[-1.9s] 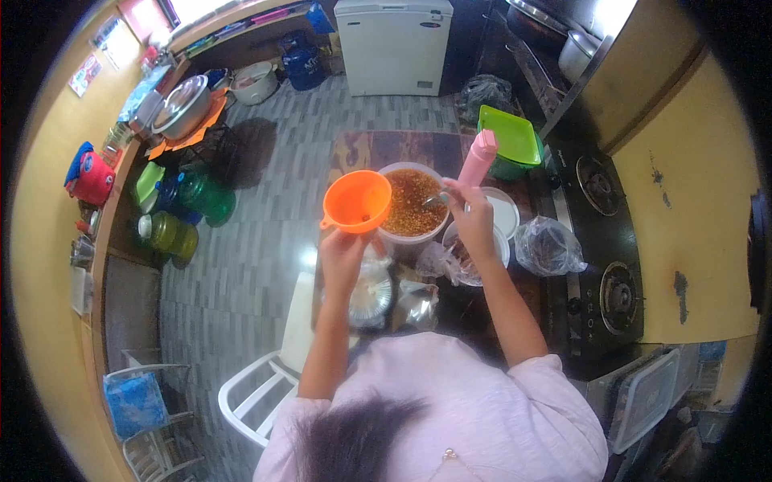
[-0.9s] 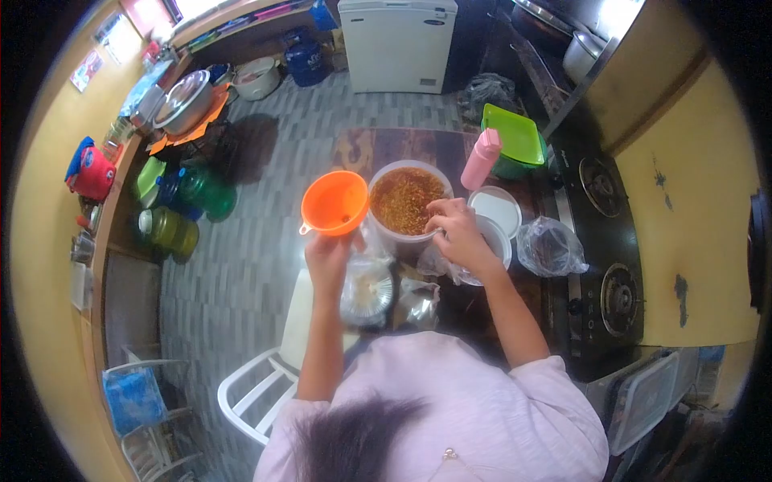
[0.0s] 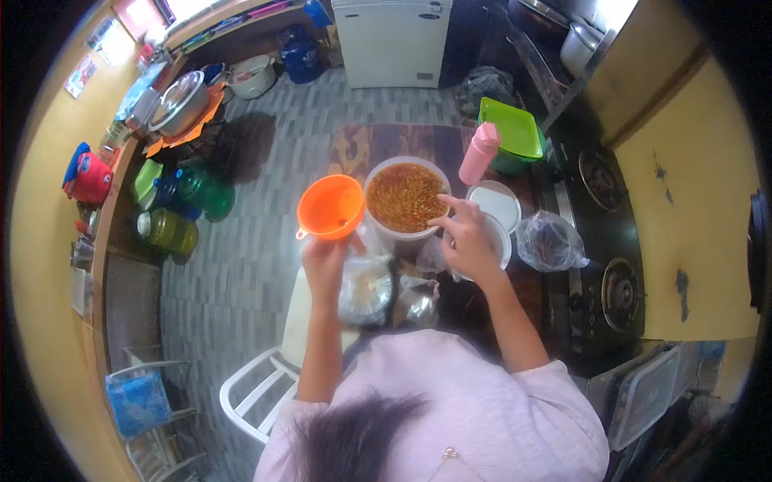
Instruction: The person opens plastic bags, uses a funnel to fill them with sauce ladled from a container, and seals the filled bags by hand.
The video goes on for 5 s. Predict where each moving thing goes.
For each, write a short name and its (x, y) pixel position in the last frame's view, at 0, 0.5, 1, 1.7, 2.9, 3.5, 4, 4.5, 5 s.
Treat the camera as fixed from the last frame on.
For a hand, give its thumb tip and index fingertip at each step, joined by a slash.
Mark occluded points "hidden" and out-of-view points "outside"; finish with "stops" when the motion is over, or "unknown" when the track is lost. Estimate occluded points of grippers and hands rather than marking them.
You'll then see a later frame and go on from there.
orange plastic funnel: (330, 207) (326, 210) (339, 206) (329, 205) (331, 210) (374, 206) (438, 204) (462, 189) (444, 187)
narrow plastic bag of sauce: (357, 243) (352, 246) (362, 242) (353, 243) (356, 247) (381, 248) (376, 245) (372, 243) (362, 251)
left hand: (347, 232)/(351, 229) (343, 236)/(344, 226) (348, 232)/(350, 227) (342, 235)/(343, 229) (344, 239)/(346, 232) (373, 233)/(374, 227) (375, 237)/(373, 224) (385, 230)/(380, 224) (355, 237)/(354, 233)
right hand: (449, 240)/(434, 221) (403, 249)/(393, 233) (450, 228)/(440, 211) (456, 225)/(447, 214) (437, 236)/(427, 225) (402, 251)/(406, 194) (391, 251)/(396, 219) (430, 196)/(433, 186) (466, 196)/(464, 196)

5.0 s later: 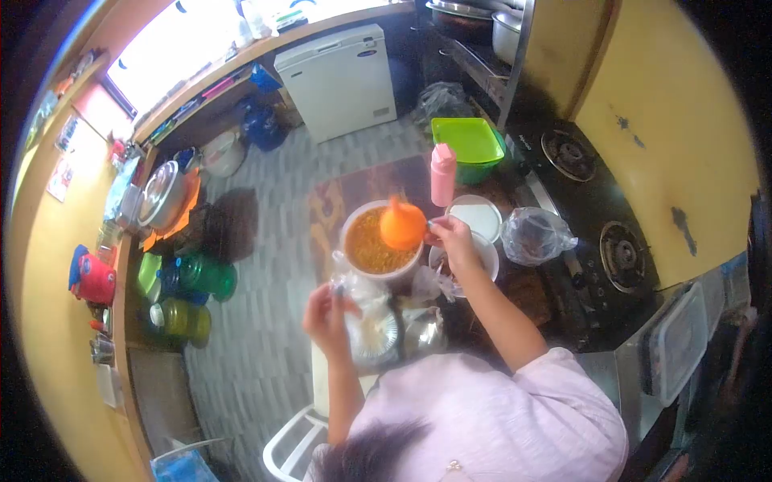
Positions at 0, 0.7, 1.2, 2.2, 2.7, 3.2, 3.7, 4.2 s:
orange plastic funnel: (402, 224) (403, 232) (403, 238) (349, 332) stops
narrow plastic bag of sauce: (346, 301) (328, 307) (323, 313) (347, 296) (381, 321) (410, 284) (378, 297) (390, 303)
left hand: (337, 290)/(335, 287) (314, 299)/(307, 293) (299, 304)/(291, 297) (336, 297)/(332, 289) (343, 268)/(343, 264) (404, 302)/(412, 301) (368, 272)/(364, 264) (366, 280)/(363, 268)
right hand: (433, 223)/(431, 223) (434, 231)/(434, 232) (433, 232)/(433, 233) (361, 308)/(341, 299) (373, 298)/(375, 312) (407, 259)/(406, 275) (389, 294)/(377, 291) (386, 286)/(378, 292)

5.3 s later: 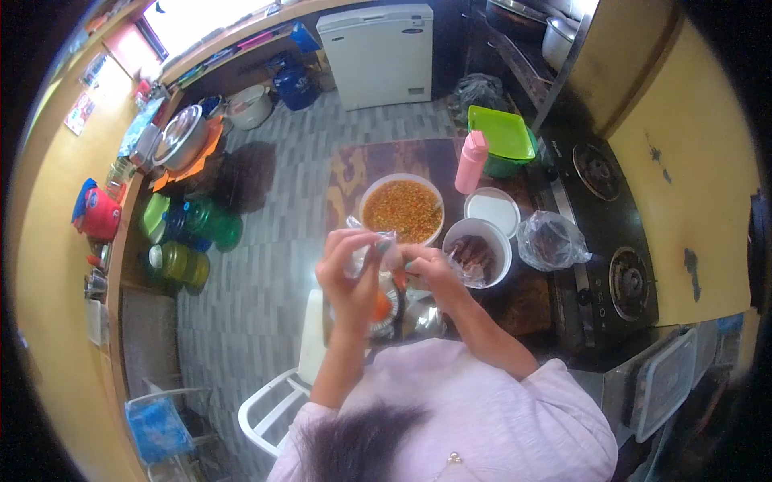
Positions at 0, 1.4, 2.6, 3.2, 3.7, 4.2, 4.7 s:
narrow plastic bag of sauce: (396, 270) (390, 270) (400, 294) (420, 253) (403, 268) (401, 277) (396, 284)
left hand: (378, 248)/(375, 238) (374, 247)/(369, 239) (358, 223)/(363, 222) (409, 275)/(405, 259) (406, 281)/(407, 261) (406, 292)/(410, 268) (401, 299)/(407, 268)
right hand: (406, 262)/(388, 267) (401, 271)/(387, 263) (390, 272)/(384, 283) (435, 233)/(432, 243) (415, 266)/(413, 268) (409, 281)/(403, 267) (406, 285)/(401, 271)

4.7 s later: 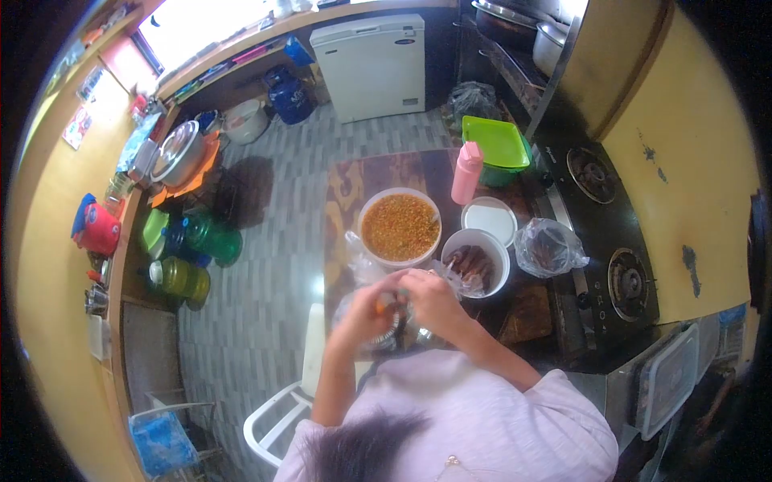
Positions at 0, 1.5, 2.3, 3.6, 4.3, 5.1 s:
narrow plastic bag of sauce: (396, 299) (355, 325) (404, 311) (413, 307) (428, 322) (455, 290)
left hand: (401, 313)/(406, 283) (388, 292)/(391, 282) (379, 282)/(381, 279) (420, 317)/(415, 317) (420, 317)/(418, 310) (445, 298)/(445, 284)
right hand: (406, 300)/(400, 286) (385, 301)/(376, 291) (406, 293)/(401, 280) (424, 299)/(425, 283) (434, 294)/(452, 282) (482, 245)/(496, 231)

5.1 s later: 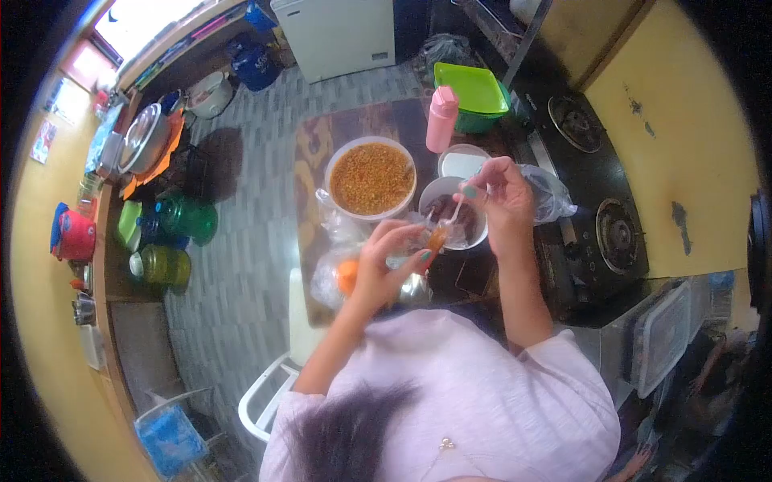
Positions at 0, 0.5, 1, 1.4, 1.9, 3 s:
narrow plastic bag of sauce: (435, 242) (404, 262) hidden hidden hidden hidden
empty clear plastic bag: hidden hidden (400, 262) (408, 243) (399, 235) (381, 248)
left hand: (425, 252)/(424, 236) (406, 281)/(409, 271) (394, 266)/(393, 260) (387, 256)/(391, 250) (339, 255)/(338, 247) (360, 247)/(354, 258)
right hand: (463, 189)/(478, 174) (422, 238)/(417, 229) (402, 265)/(398, 256) (429, 223)/(421, 233) (464, 204)/(451, 214) (403, 252)/(396, 228)

